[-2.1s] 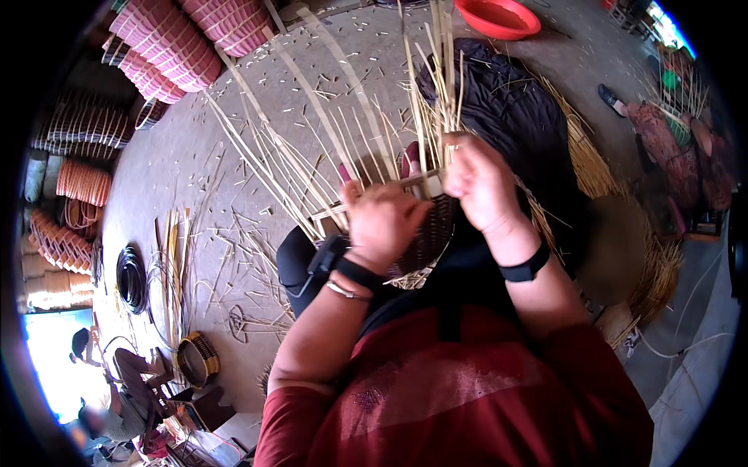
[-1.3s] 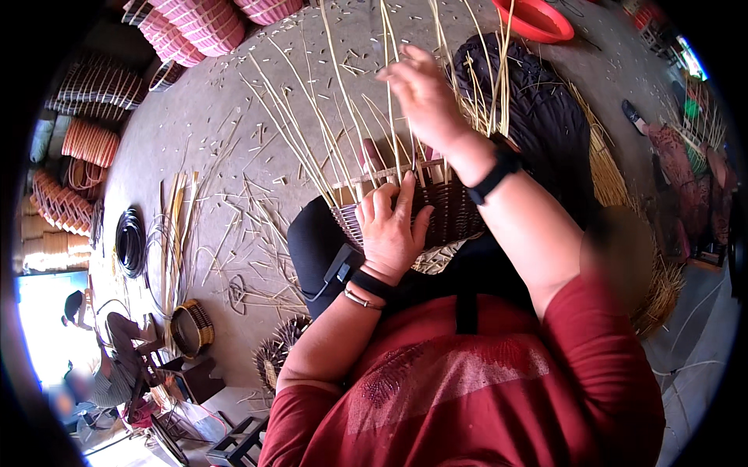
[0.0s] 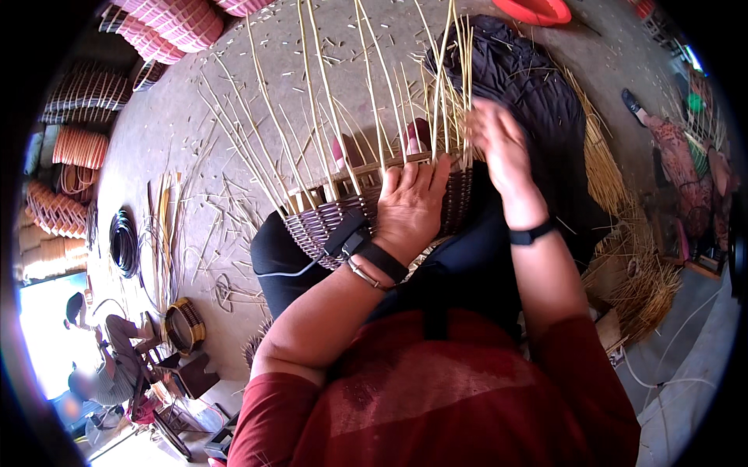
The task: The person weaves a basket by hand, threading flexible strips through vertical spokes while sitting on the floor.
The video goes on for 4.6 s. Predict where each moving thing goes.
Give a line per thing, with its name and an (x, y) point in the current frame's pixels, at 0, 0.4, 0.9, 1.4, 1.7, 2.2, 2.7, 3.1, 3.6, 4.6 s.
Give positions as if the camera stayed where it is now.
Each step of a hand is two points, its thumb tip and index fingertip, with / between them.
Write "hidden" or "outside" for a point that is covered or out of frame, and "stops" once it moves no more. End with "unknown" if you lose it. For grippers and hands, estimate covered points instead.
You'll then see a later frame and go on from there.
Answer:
partly woven brown basket with pale spokes: (376, 212) (379, 212) (379, 231) (381, 232) (393, 229) (380, 219) (399, 222) (392, 225) (384, 226) (392, 213)
long dark brown weaving strip: (397, 38) (423, 30) (452, 66) (401, 222) (475, 111) (392, 85) (527, 136) (385, 11) (300, 28) (441, 27)
left hand: (445, 203)/(453, 165) (462, 208)/(452, 175) (389, 221)/(386, 216) (359, 171)/(360, 162) (370, 167)/(354, 140) (447, 222)/(432, 178) (448, 165)/(412, 141) (348, 179)/(322, 150) (411, 237)/(363, 193) (458, 221)/(465, 177)
right hand: (492, 121)/(479, 116) (477, 135)/(494, 107) (508, 69)/(475, 67) (453, 188)/(420, 196) (499, 159)/(479, 161) (432, 122)/(427, 104) (527, 182)/(474, 168) (460, 138)/(422, 154) (337, 95)/(348, 63) (522, 166)/(509, 158)

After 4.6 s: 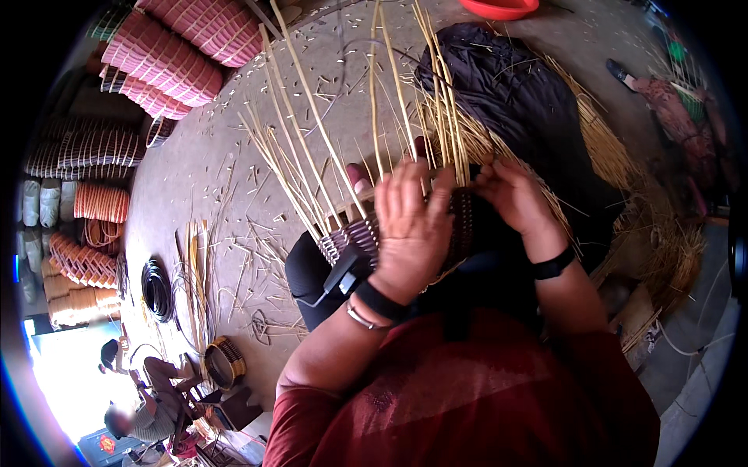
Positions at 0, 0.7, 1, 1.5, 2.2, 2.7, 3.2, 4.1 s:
partly woven brown basket with pale spokes: (395, 228) (403, 243) (378, 249) (382, 246) (374, 248) (373, 250) (398, 237) (406, 240)
long dark brown weaving strip: (403, 56) (400, 49) (321, 132) (315, 116) (337, 116) (263, 121) (332, 131) (338, 108)
left hand: (456, 225)/(451, 183) (447, 228)/(433, 216) (366, 235)/(346, 219) (401, 255)/(399, 234) (338, 135)/(324, 123) (89, 160)/(91, 146) (215, 174)/(198, 152) (433, 221)/(419, 216)
right hand: (504, 162)/(492, 158) (506, 133)/(469, 137) (416, 180)/(397, 186) (376, 161)/(366, 141) (448, 188)/(436, 189) (447, 178)/(439, 196) (484, 165)/(471, 174) (480, 157)/(458, 164)

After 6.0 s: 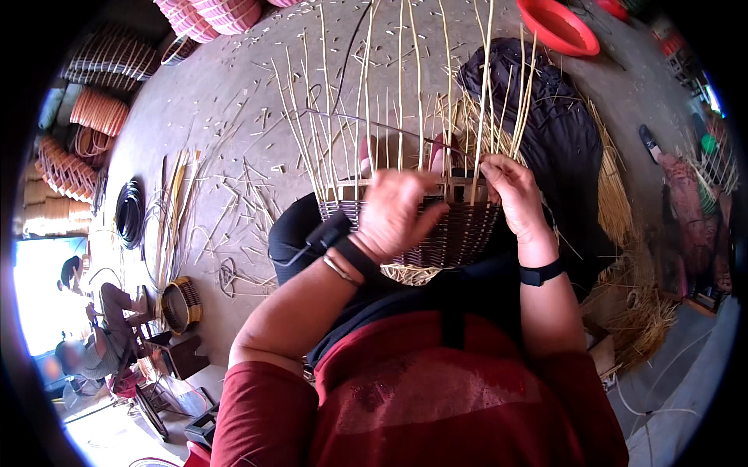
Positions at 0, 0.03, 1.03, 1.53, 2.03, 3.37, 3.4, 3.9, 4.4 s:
partly woven brown basket with pale spokes: (418, 228) (420, 226) (400, 234) (413, 213) (409, 208) (408, 235) (409, 236) (406, 241) (412, 244)
long dark brown weaving strip: (374, 124) (374, 123) (386, 50) (583, 153) hidden (388, 54) (380, 54) (415, 99) (334, 86)
left hand: (446, 210)/(436, 176) (434, 194)/(420, 160) (163, 45)/(169, 40) (488, 236)/(500, 202) (500, 230)/(496, 211) (451, 245)/(439, 206) (450, 244)/(438, 207) (338, 59)/(350, 86) (165, 48)/(173, 44)
right hand: (492, 177)/(488, 172) (491, 175)/(486, 173) (538, 169)/(527, 176) (574, 194)/(560, 194) (531, 138)/(547, 123) (470, 146)/(489, 87) (486, 159)/(508, 100) (513, 207)/(495, 196) (506, 193)/(492, 201)

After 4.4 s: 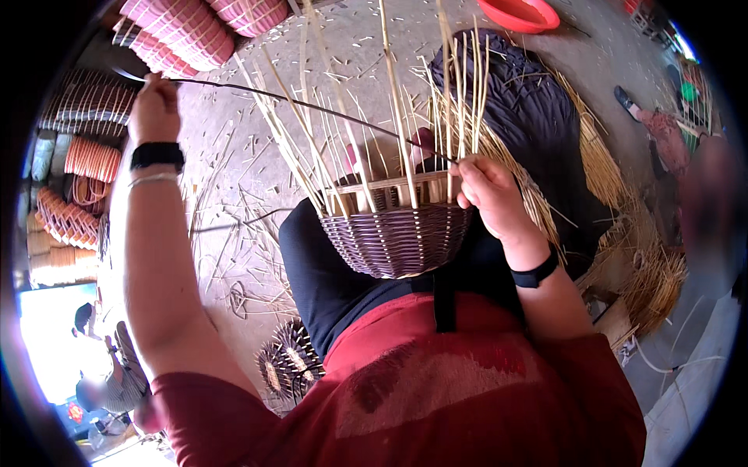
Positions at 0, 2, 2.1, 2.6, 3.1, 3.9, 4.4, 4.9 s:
partly woven brown basket with pale spokes: (395, 231) (364, 239) (369, 237) (377, 233) (385, 222) (392, 232) (387, 229) (379, 233)
long dark brown weaving strip: (306, 105) (275, 152) (298, 125) (401, 111) (379, 93) (344, 90) (379, 145) (328, 114)
left hand: (155, 90)/(161, 86) (196, 153)/(198, 147) (194, 114)/(197, 109) (355, 147)/(353, 118) (421, 237)/(415, 205) (399, 225)/(395, 214) (395, 226)/(388, 210) (283, 77)/(289, 79)
right hand: (472, 170)/(461, 180) (413, 180)/(405, 191) (424, 175)/(416, 187) (459, 155)/(438, 174) (405, 132)/(409, 124) (397, 135)/(396, 92) (442, 181)/(439, 194) (438, 186)/(440, 201)

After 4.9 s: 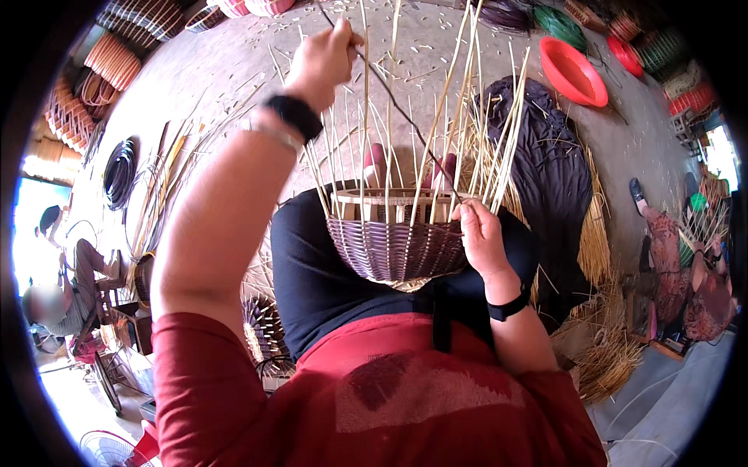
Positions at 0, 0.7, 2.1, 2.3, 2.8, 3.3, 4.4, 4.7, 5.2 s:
partly woven brown basket with pale spokes: (397, 239) (400, 233) (410, 225) (427, 220) (411, 217) (414, 219) (411, 240) (419, 235) (410, 229)
long dark brown weaving strip: (397, 105) (440, 133) (398, 112) (461, 129) (468, 94) (473, 65) (537, 141) (535, 143) (443, 57)
left hand: (369, 49)/(371, 53) (427, 103)/(418, 112) (442, 255)/(443, 217) (446, 248)/(455, 208) (462, 253)/(474, 214) (469, 249)/(470, 214) (402, 201)/(390, 208) (426, 209)/(422, 178) (463, 250)/(446, 209)
right hand: (471, 215)/(465, 229) (481, 214)/(469, 230) (459, 134)/(464, 110) (521, 198)/(519, 186) (529, 143)/(525, 150) (470, 101)/(476, 95) (552, 206)/(534, 214) (547, 188)/(534, 192) (451, 102)/(459, 83)

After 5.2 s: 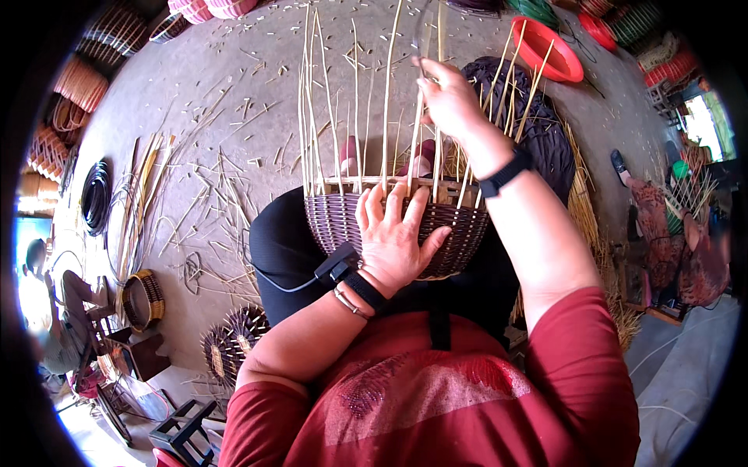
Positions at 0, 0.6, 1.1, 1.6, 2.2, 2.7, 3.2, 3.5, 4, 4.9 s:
partly woven brown basket with pale spokes: (397, 224) (404, 218) (407, 217) (390, 222) (396, 246) (419, 240) (400, 230) (397, 222) (388, 215) (397, 225)
long dark brown weaving strip: (418, 41) (503, 112) (548, 165) (523, 160) (426, 147) (490, 95) (523, 129) (538, 147) (557, 172) (411, 158)
left hand: (455, 241)/(433, 200) (475, 236)/(477, 195) (479, 225)/(496, 192) (489, 223)/(481, 211) (399, 193)/(376, 206) (408, 229)/(397, 194) (457, 241)/(452, 216) (474, 238)/(487, 208) (491, 219)/(483, 210) (419, 220)/(398, 181)
right hand: (430, 87)/(436, 67) (502, 118)/(494, 108) (551, 202)/(536, 194) (518, 160)/(518, 150) (468, 209)/(437, 221) (520, 182)/(502, 182) (510, 167)/(527, 129) (532, 178)/(524, 168) (558, 202)/(540, 190) (424, 131)/(423, 122)

